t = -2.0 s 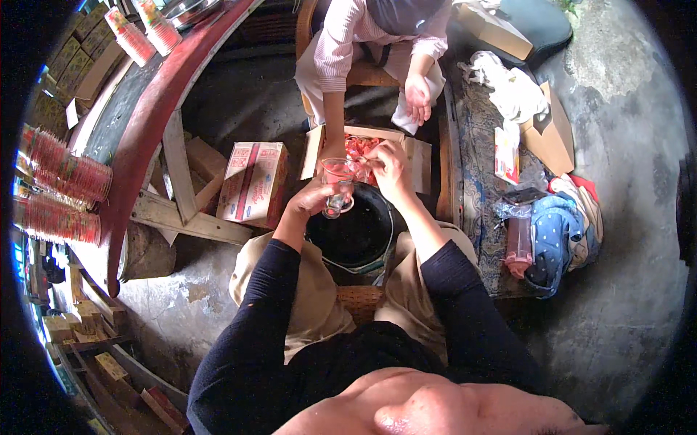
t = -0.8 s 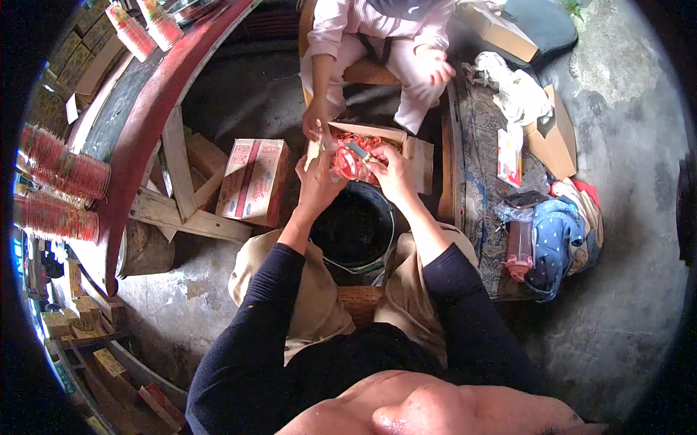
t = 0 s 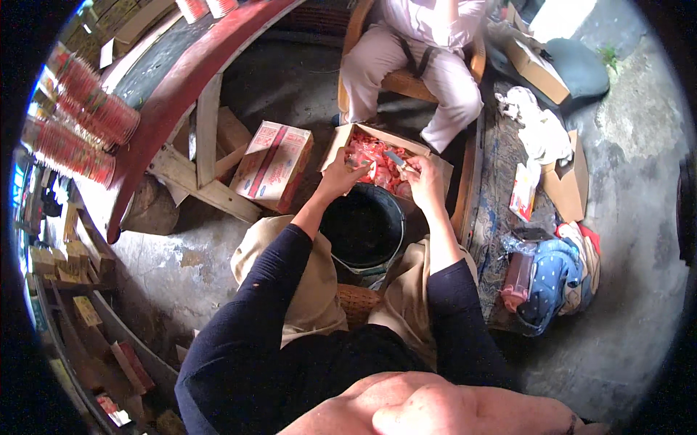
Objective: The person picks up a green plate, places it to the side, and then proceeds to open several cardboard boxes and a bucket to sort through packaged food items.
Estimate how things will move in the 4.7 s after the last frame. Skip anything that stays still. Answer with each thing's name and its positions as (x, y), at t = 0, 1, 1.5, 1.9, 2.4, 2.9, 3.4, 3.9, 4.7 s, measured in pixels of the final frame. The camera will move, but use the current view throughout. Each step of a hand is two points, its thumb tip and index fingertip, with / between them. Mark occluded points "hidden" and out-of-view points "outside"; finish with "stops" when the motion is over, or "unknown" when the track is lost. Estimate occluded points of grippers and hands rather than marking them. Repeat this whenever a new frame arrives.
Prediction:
clear printed plastic cup: (355, 170) (269, 74) (160, 64) (156, 75) (154, 73) (148, 76) stops
small knife: (401, 163) (409, 159) (407, 162) (405, 162) (408, 160) (407, 169) (402, 178) (398, 194) (395, 198)
left hand: (368, 168)/(351, 151) (273, 87)/(256, 73) (166, 47)/(144, 32) (160, 62)/(138, 48) (157, 60)/(131, 42) (296, 83)/(279, 63) (313, 173)/(308, 171) (264, 189)/(261, 191) (275, 193)/(275, 193)
right hand: (407, 171)/(412, 164) (419, 167)/(422, 159) (410, 168)/(416, 162) (407, 168)/(413, 159) (412, 166)/(417, 158) (411, 177)/(415, 165) (409, 183)/(415, 181) (407, 195)/(410, 192) (405, 199)/(408, 195)

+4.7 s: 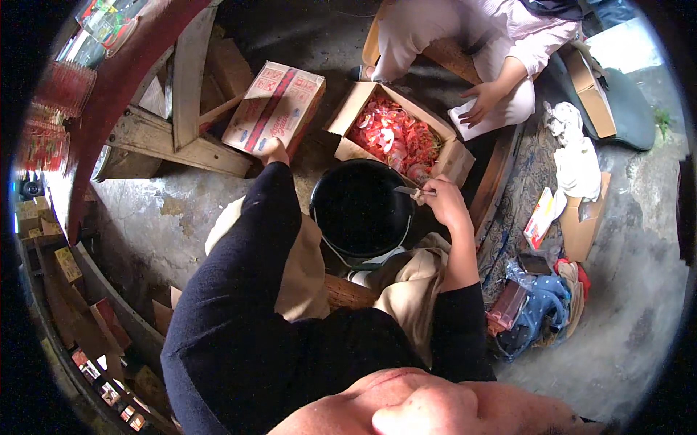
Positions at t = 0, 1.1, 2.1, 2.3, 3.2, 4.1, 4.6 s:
small knife: (413, 192) (379, 175) (285, 154) (283, 154) hidden (299, 144) (291, 144)
left hand: (276, 144)/(275, 144) (383, 139)/(382, 131) (379, 117)/(378, 111) (380, 114)/(380, 111) (393, 114)/(392, 105) (369, 102)/(367, 100) (363, 104)/(362, 100)
right hand: (423, 197)/(427, 193) (373, 174)/(375, 169) (291, 151)/(294, 151) (290, 150)/(293, 151) (363, 159)/(366, 156) (305, 141)/(305, 142) (291, 138)/(292, 138)

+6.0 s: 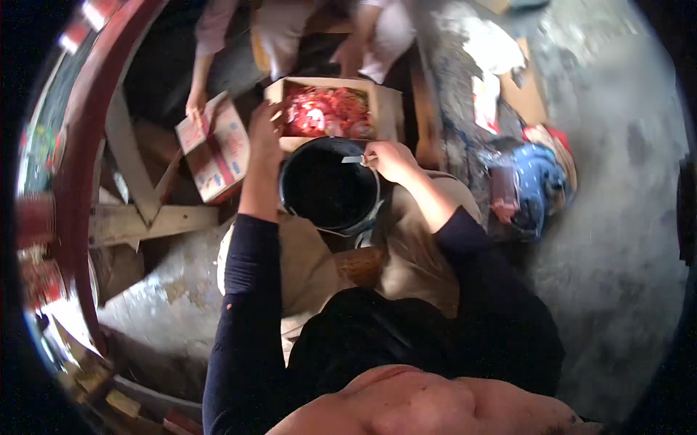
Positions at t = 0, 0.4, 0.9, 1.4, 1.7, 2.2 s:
small knife: (359, 160) (389, 115) (382, 116) (377, 122) (376, 122) (374, 130)
left hand: (278, 102)/(276, 98) (307, 122)/(304, 118) (319, 128)/(313, 128) (322, 128)/(314, 129) (320, 127)/(309, 126) (309, 129)/(296, 125)
right hand: (370, 161)/(370, 158) (394, 124)/(398, 122) (384, 122)/(391, 126) (383, 128)/(387, 126) (383, 129)/(387, 126) (383, 135)/(385, 132)

